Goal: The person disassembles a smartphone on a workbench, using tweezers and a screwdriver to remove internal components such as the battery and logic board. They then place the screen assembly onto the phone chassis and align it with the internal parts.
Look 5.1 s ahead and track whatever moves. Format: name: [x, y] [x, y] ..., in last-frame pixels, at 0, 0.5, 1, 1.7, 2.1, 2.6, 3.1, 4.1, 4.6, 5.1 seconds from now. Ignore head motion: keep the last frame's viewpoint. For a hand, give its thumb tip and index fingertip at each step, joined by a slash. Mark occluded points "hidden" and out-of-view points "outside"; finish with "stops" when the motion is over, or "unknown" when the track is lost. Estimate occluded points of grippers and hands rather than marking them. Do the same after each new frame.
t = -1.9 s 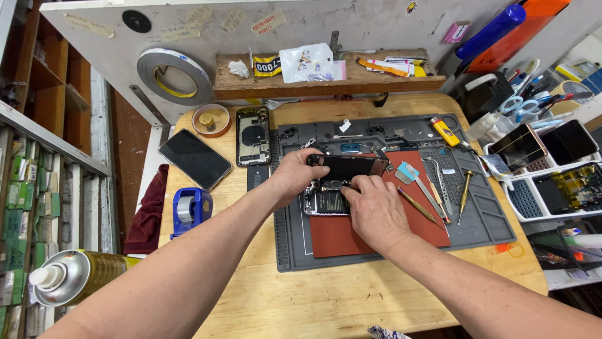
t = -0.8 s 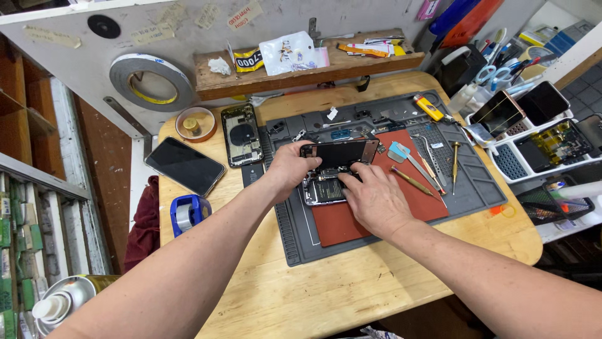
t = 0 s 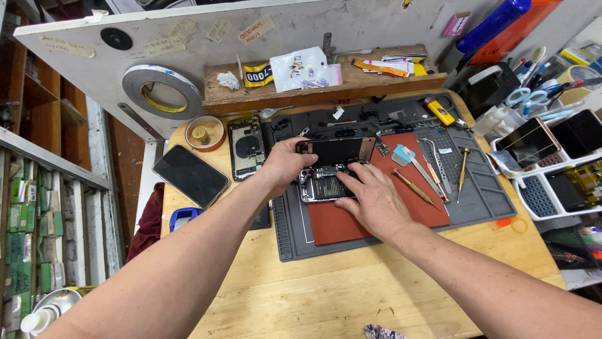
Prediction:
left hand: [317, 158]/[319, 152] [316, 147]/[317, 139] [314, 149]/[319, 142] stops
right hand: [337, 204]/[341, 174] [337, 191]/[340, 159] [338, 189]/[341, 158] [337, 193]/[338, 159] [337, 192]/[341, 157] [348, 172]/[338, 159] [348, 176]/[337, 163] stops

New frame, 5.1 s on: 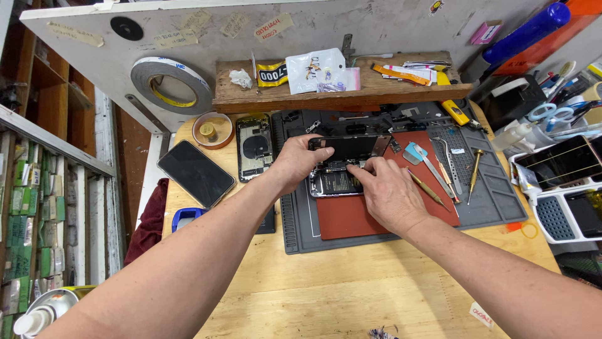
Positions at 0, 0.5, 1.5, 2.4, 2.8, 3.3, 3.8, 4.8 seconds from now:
left hand: [333, 151]/[335, 149] [333, 150]/[335, 150] [332, 156]/[336, 149] [330, 158]/[336, 150] [329, 158]/[336, 151] [330, 160]/[334, 151] [324, 157]/[325, 133] [330, 174]/[325, 120]
right hand: [367, 185]/[352, 169] [365, 187]/[350, 170] [361, 187]/[351, 170] [362, 181]/[350, 170] [366, 181]/[351, 169] [362, 175]/[349, 168] [365, 189]/[357, 172] [345, 192]/[338, 175]

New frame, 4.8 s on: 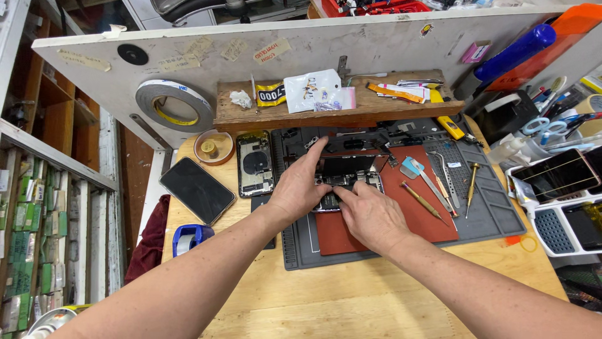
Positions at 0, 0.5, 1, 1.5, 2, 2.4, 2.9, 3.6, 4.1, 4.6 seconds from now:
right hand: [343, 207]/[337, 190] [348, 205]/[345, 191] [344, 206]/[341, 190] [346, 204]/[341, 189] [345, 202]/[341, 189] [342, 202]/[342, 192] [344, 203]/[340, 188] [360, 204]/[360, 189] [363, 198]/[355, 185] [360, 199]/[355, 189]

